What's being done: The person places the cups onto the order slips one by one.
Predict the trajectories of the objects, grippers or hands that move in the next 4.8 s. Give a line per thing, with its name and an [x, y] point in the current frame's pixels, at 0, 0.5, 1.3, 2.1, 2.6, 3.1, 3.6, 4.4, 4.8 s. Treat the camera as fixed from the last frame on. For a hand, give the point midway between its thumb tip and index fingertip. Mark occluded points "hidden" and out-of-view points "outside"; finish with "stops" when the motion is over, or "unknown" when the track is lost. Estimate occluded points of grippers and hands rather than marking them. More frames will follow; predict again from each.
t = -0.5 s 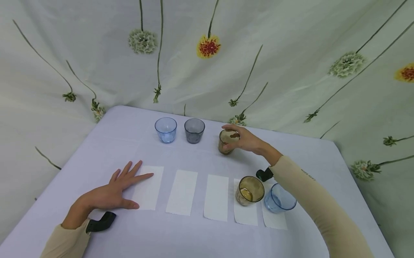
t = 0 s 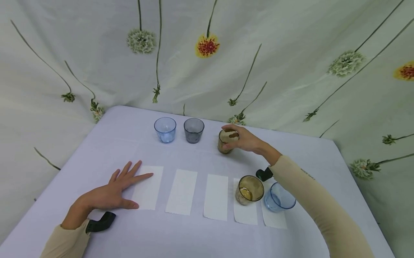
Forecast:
amber glass cup: [228, 141] [228, 141] [228, 141] [227, 147] [226, 151] [225, 153] [225, 158] [225, 166] [225, 170]
right hand: [215, 137] [215, 137] [214, 136] [213, 144] [212, 147] [211, 150] [210, 155] [210, 163] [211, 168]

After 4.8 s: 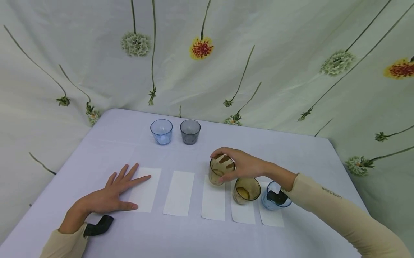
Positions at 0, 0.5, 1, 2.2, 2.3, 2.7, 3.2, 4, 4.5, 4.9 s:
amber glass cup: [221, 170] [222, 176] [221, 179] [219, 183] stops
right hand: [207, 169] [207, 176] [205, 179] [203, 184] [203, 184] [203, 185] [202, 188] [231, 160] [263, 164] [277, 170]

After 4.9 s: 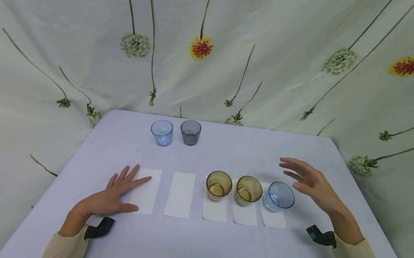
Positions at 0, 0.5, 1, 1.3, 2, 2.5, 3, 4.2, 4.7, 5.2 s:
right hand: [279, 171] [281, 179] [279, 184] [277, 188] [274, 192] stops

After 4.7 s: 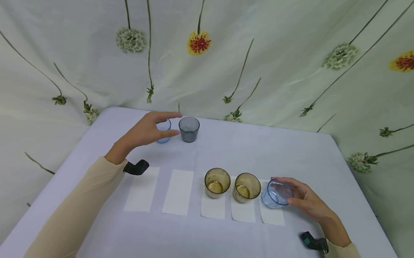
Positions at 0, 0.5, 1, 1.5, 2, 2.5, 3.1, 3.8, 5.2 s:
grey glass cup: [189, 130] [189, 130] [189, 130] [189, 130] [189, 130] [189, 130] [189, 131] [189, 128] [179, 142]
left hand: [172, 125] [180, 120] [184, 123] [185, 127] [185, 128] [185, 127] [184, 126] [185, 123] [180, 142]

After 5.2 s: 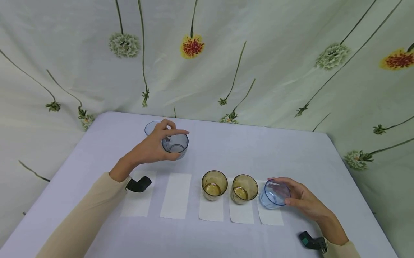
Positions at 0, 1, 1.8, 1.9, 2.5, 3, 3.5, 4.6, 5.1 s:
grey glass cup: [175, 145] [173, 162] [173, 173] [173, 173] [173, 180] [175, 183] stops
left hand: [176, 145] [175, 163] [175, 175] [175, 176] [175, 182] [177, 185] stops

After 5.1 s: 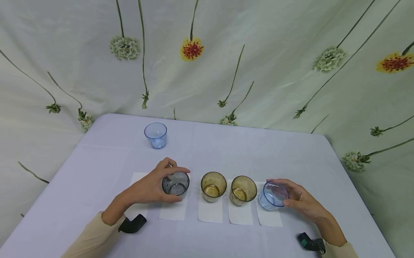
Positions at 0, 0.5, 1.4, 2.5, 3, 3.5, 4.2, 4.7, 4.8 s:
left hand: [178, 186] [174, 174] [159, 149] [153, 129] stops

